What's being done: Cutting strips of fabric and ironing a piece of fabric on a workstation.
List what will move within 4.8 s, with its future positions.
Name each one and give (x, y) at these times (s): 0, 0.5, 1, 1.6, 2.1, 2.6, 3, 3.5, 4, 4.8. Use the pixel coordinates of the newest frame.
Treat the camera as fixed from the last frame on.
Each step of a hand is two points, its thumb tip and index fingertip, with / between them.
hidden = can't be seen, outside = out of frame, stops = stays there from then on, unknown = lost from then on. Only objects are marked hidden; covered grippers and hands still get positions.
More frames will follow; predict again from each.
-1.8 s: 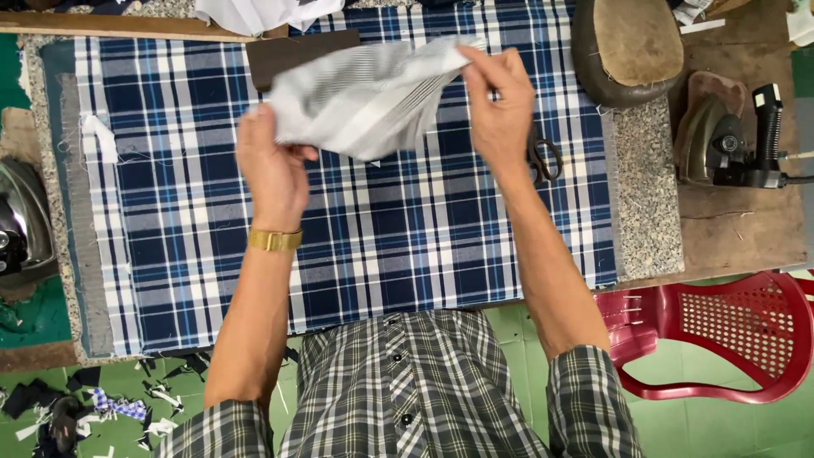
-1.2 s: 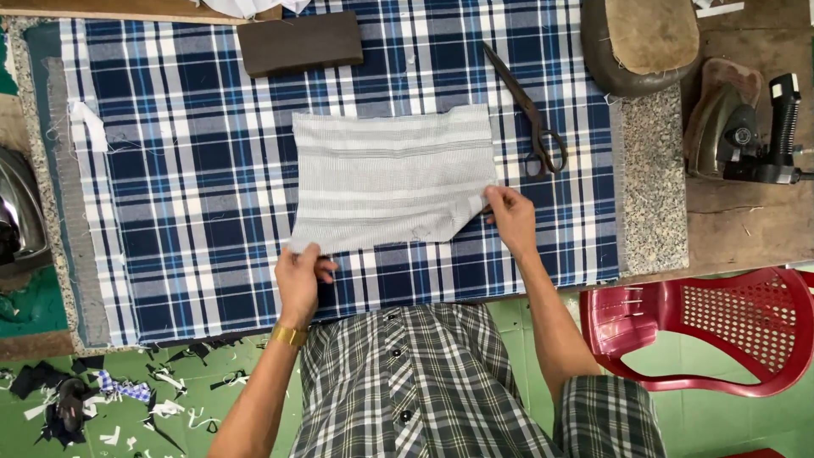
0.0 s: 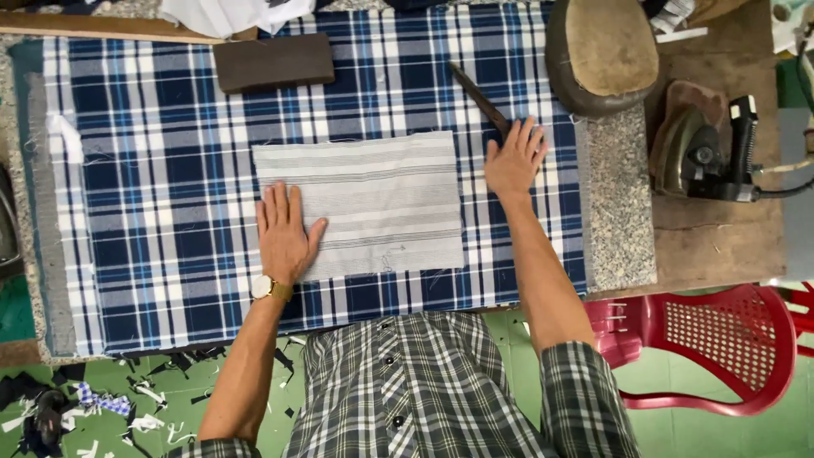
steam iron with black handle: (706, 158) (706, 158) (706, 158) (705, 150) (710, 167) (517, 199) (364, 210) (467, 180) (330, 189) (431, 200)
large dark tailor's scissors: (499, 120) (498, 98) stops
left hand: (326, 218)/(296, 188) (363, 192)/(341, 156) (364, 189)/(345, 149) (368, 184)/(341, 150) (364, 185)/(341, 151) (353, 186)/(331, 153) (296, 196)/(273, 162) (294, 196)/(271, 162) (215, 189)/(188, 166) (168, 207)/(147, 184)
right hand: (492, 142)/(519, 121) (457, 188)/(470, 159) (478, 156)/(502, 119) (723, 130)/(767, 109) (734, 128)/(747, 128) (500, 177)/(530, 156) (306, 201)/(328, 188) (448, 131)/(475, 136) (270, 162)/(300, 158) (409, 156)/(423, 164)

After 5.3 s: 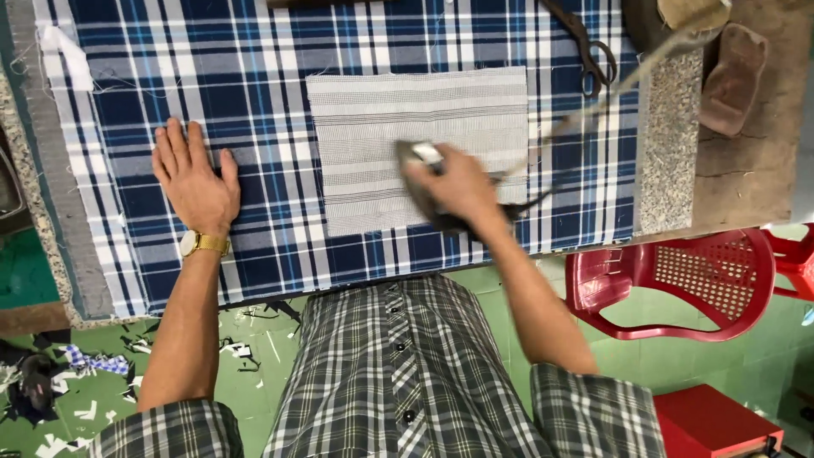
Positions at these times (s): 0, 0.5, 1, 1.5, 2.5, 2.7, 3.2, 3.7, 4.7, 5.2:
steam iron with black handle: (440, 190) (362, 207) (537, 115) (411, 123) (537, 156) (554, 150) (406, 118) (409, 202) (445, 126) (376, 193)
right hand: (408, 163)/(422, 157) (301, 196)/(325, 190) (542, 50)/(549, 70) (350, 91)/(385, 99) (537, 103)/(548, 118) (554, 93)/(571, 120) (354, 85)/(373, 81) (366, 194)/(373, 176) (397, 89)/(423, 95) (312, 196)/(322, 175)

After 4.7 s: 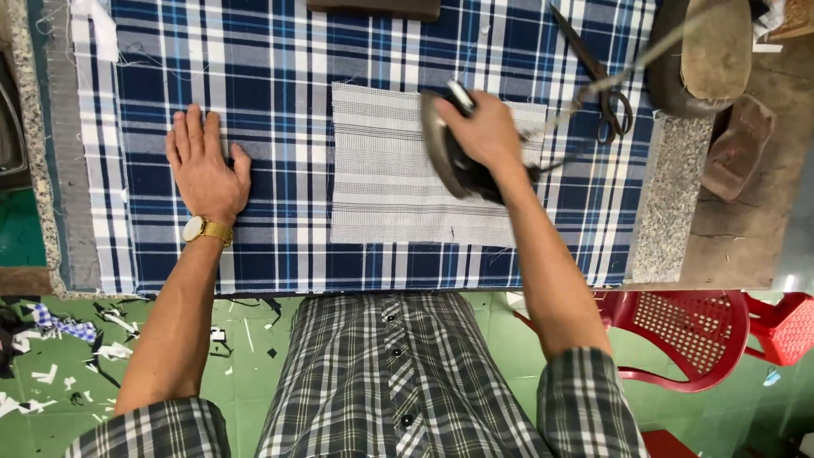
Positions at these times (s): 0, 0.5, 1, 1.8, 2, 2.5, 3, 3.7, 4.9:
light gray striped fabric piece: (426, 170) (426, 170) (426, 170) (426, 170) (446, 176) (486, 113) (436, 175) (420, 191) (420, 191)
steam iron with black handle: (463, 149) (386, 205) (548, 209) (622, 207) (622, 207) (622, 207) (622, 207) (622, 207) (598, 206)
left hand: (237, 142)/(214, 113) (238, 145)/(217, 116) (250, 145)/(229, 113) (374, 114)/(376, 88) (365, 121)/(368, 113) (349, 145)/(362, 144) (342, 239)/(349, 238) (388, 200)/(366, 166) (268, 203)/(234, 180)
right hand: (424, 109)/(448, 117) (325, 201)/(337, 181) (561, 170)/(564, 181) (547, 133)/(550, 106) (548, 128)/(550, 122) (613, 161)/(613, 156) (509, 245)/(512, 239) (463, 222)/(471, 190) (590, 175)/(613, 167)

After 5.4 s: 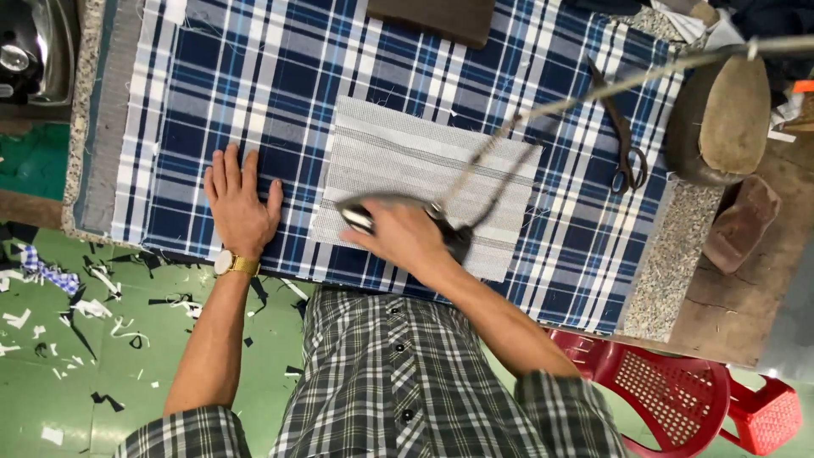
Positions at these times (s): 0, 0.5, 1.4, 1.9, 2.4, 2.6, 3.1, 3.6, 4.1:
steam iron with black handle: (404, 226) (424, 179) (451, 205) (408, 231) (549, 251) (520, 249) (378, 155) (498, 185) (497, 209)
right hand: (338, 239)/(355, 209) (387, 146)/(398, 143) (405, 184)/(415, 178) (366, 211)/(366, 193) (553, 213)/(561, 231) (490, 224)/(508, 221) (309, 149)/(330, 146) (475, 143)/(494, 150) (469, 178)/(489, 175)

